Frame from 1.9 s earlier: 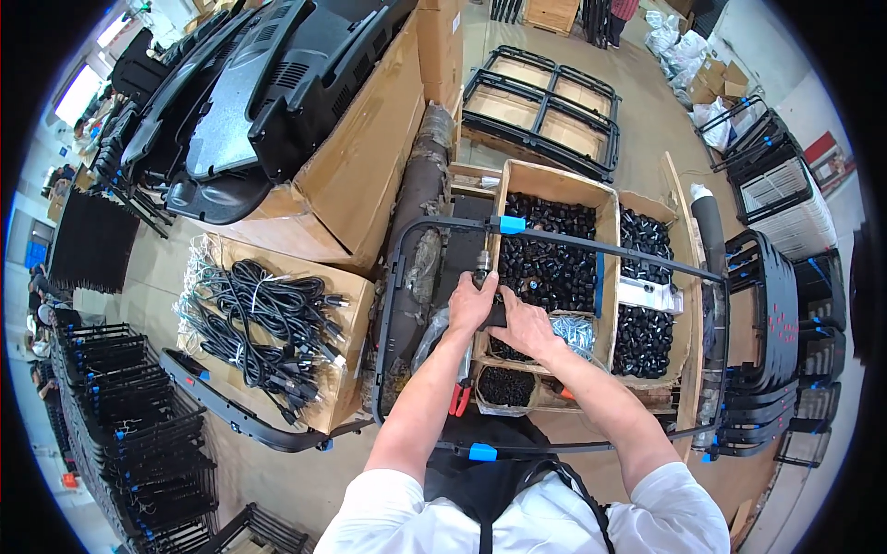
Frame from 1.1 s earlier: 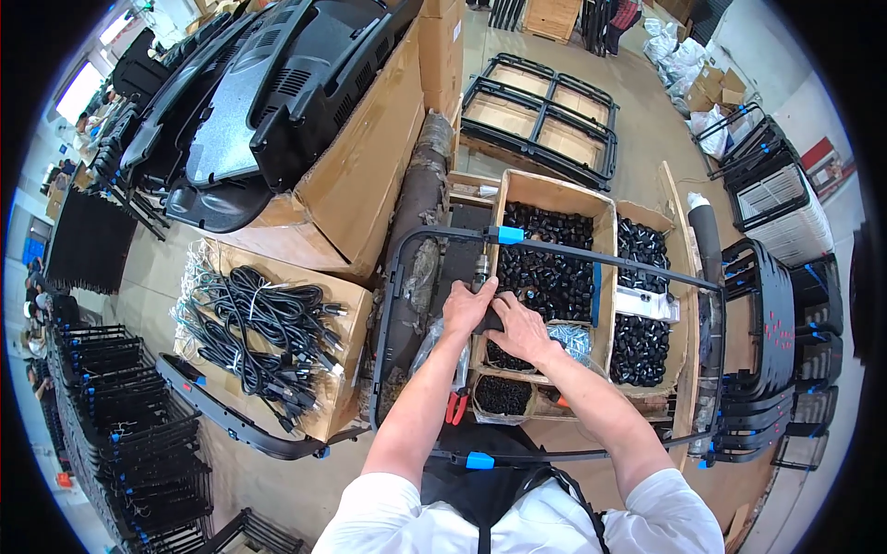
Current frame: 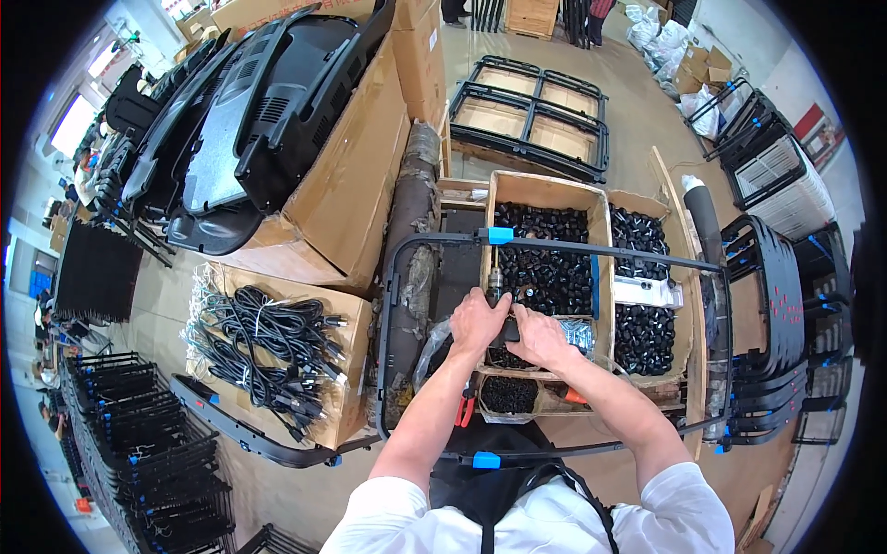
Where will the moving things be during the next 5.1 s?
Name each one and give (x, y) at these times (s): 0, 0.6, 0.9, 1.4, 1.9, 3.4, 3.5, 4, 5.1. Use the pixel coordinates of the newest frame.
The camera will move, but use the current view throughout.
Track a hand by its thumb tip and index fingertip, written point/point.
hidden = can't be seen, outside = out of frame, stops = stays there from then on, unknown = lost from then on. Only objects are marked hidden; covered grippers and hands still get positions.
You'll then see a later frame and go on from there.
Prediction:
black pneumatic drill: (502, 314) (503, 312) (503, 308) (504, 303) (502, 309) (463, 491) stops
left hand: (508, 297)/(482, 303) (510, 293)/(482, 296) (510, 290)/(482, 293) (511, 284)/(482, 286) (512, 288)/(483, 291) (463, 476)/(461, 479) (463, 475)/(461, 478) stops
right hand: (511, 344)/(519, 316) (512, 342)/(520, 307) (511, 338)/(519, 298) (511, 333)/(513, 298) (511, 338)/(511, 307) (477, 514)/(481, 487) (476, 513)/(481, 486) (474, 507)/(482, 477) (472, 511)/(475, 496)

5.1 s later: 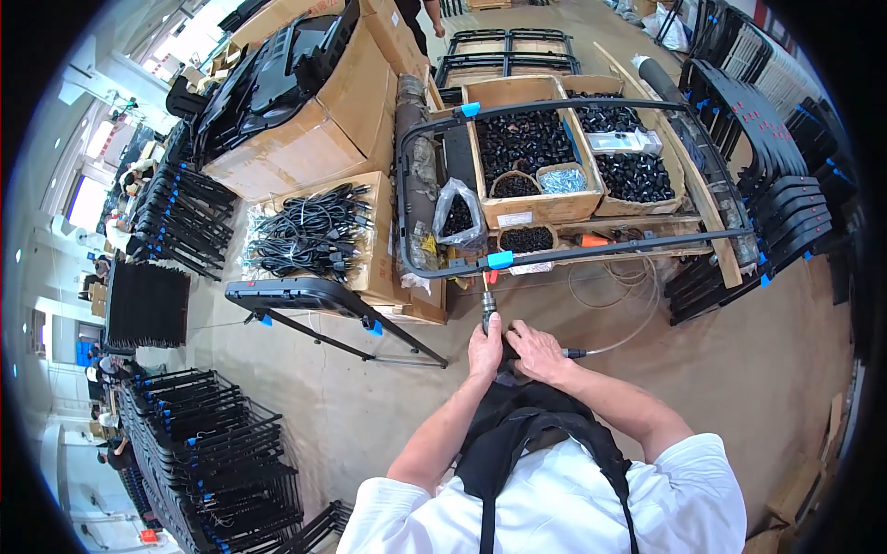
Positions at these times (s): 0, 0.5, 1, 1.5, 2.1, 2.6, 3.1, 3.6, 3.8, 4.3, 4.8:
black pneumatic drill: (496, 334) (515, 332) (516, 328) (513, 322) (512, 326) (515, 337) (657, 287) (676, 244) stops
black knob bolt: hidden hidden hidden hidden hidden hidden hidden hidden hidden (651, 138) (671, 105)
right hand: (517, 364)/(515, 341) (534, 364)/(531, 327) (530, 358)/(531, 323) (527, 354)/(532, 311) (532, 353)/(529, 333) (536, 370)/(530, 350) (648, 323)/(660, 304) (670, 270)/(677, 254) (676, 284)/(676, 275) (639, 192)/(640, 192) (681, 195)/(678, 194)

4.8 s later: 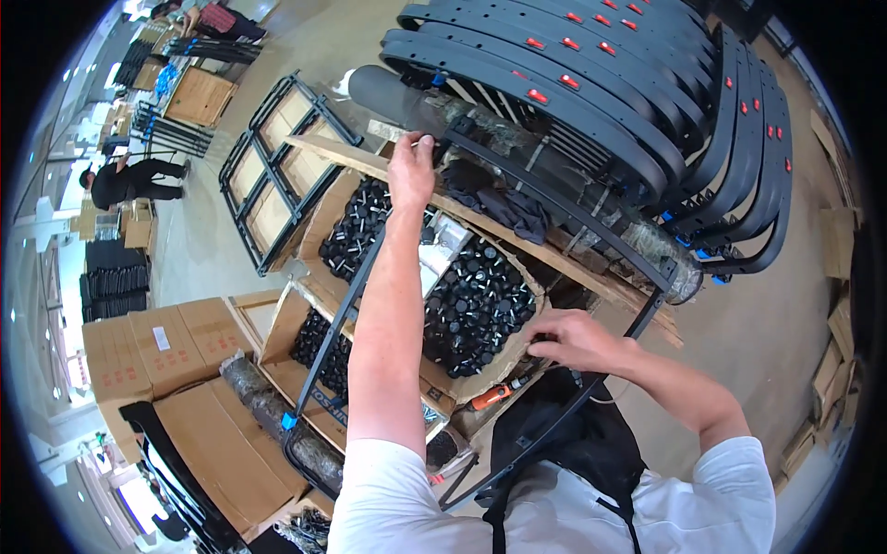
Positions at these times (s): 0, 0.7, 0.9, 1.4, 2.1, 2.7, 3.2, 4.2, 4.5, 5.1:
black knob bolt: (428, 144) (445, 139) (425, 139) (433, 137) (435, 133) (443, 137) (439, 138) stops
black knob bolt: (538, 339) (663, 304) (674, 294) (667, 301) (673, 294) (677, 300) (676, 298) (662, 291) (670, 298) (614, 278)
left hand: (428, 137)/(419, 135) (439, 138)/(441, 126) (429, 140)/(432, 124) (433, 136)/(438, 125) (437, 133)/(438, 121) (447, 134)/(444, 122) (436, 135)/(436, 114) (395, 139)/(371, 143) (461, 126)/(456, 126) (370, 234)/(373, 226)
right hand: (535, 354)/(531, 339) (662, 319)/(661, 296) (679, 311)/(677, 289) (668, 313)/(669, 296) (664, 307)/(688, 289) (690, 328)/(696, 312) (684, 323)/(689, 305) (660, 298)/(678, 292) (666, 297)/(685, 286) (603, 270)/(618, 258)

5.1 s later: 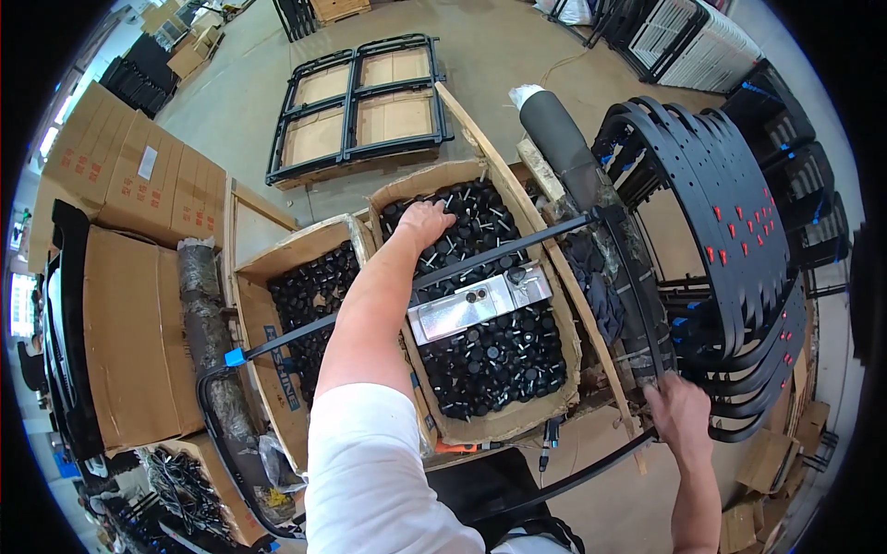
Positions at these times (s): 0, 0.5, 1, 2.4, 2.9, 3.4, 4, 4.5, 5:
black knob bolt: hidden (399, 345) (407, 447) (463, 520) (475, 522) (494, 517) (496, 514) (498, 509) (493, 506)
black knob bolt: hidden hidden (389, 265) (364, 260) (375, 271) (378, 275) stops
left hand: (439, 229)/(445, 224) (388, 323)/(407, 331) (406, 452)/(420, 437) (461, 528)/(465, 513) (476, 528)/(489, 517) (492, 523)/(498, 513) (493, 524)/(507, 512) (493, 517)/(505, 502) (494, 517)/(499, 502)
right hand: (652, 392)/(662, 389) (474, 219)/(475, 217) (399, 272)/(387, 254) (359, 266)/(369, 252) (385, 273)/(392, 263) (367, 283)/(402, 261) (398, 290)/(401, 265) (380, 275)/(407, 248) (373, 273)/(402, 255)

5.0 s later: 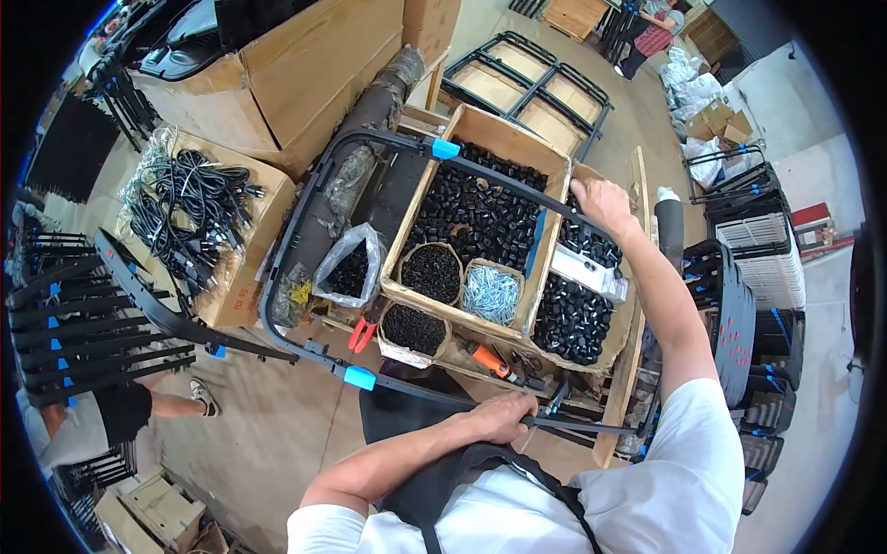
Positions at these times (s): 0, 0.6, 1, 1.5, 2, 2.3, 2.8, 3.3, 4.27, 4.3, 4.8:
black knob bolt: (529, 415) (537, 411) (533, 421) (528, 417) (547, 404) hidden hidden hidden hidden hidden hidden
black power cord: hidden hidden hidden hidden hidden hidden (179, 199) hidden (401, 365) (402, 364) (379, 368)
left hand: (527, 426)/(536, 414) (528, 431)/(535, 416) (527, 426)/(536, 423) (522, 428)/(534, 413) (533, 427)/(548, 407) (256, 234)/(250, 215) (179, 190)/(178, 191) unknown
right hand: (577, 198)/(592, 206) (595, 214)/(594, 210) (591, 214)/(588, 211) (590, 217)/(592, 213) (572, 205)/(585, 199) (530, 364)/(536, 354) (544, 428)/(562, 420) (550, 418)/(557, 405) (521, 404)/(535, 408) (522, 400)/(534, 409) (500, 375)/(519, 381)

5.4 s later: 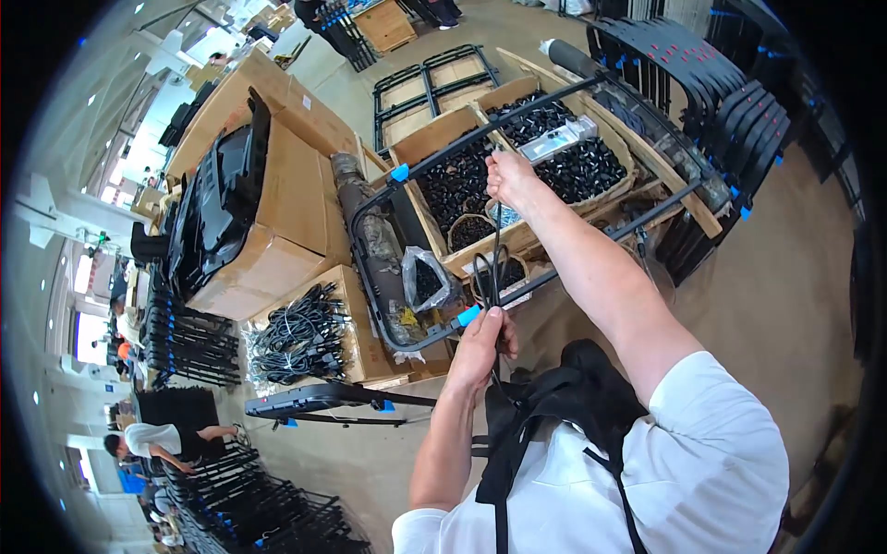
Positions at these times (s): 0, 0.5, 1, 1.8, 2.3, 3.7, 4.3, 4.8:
black power cord: (492, 277) (517, 260) (521, 280) (515, 346) (460, 360) (468, 370) (466, 368) (459, 374)
left hand: (500, 310)/(510, 328) (444, 351)/(420, 325) (462, 301)/(474, 311) (452, 347)/(451, 331) (433, 359)/(419, 352) (447, 356)/(453, 356) stops
right hand: (495, 155)/(492, 159) (484, 189)/(470, 214) (532, 287)/(523, 314) (516, 346)/(515, 360) (450, 343)/(451, 345) (465, 371)/(472, 380) (461, 369)/(464, 378) (457, 377)/(465, 390)

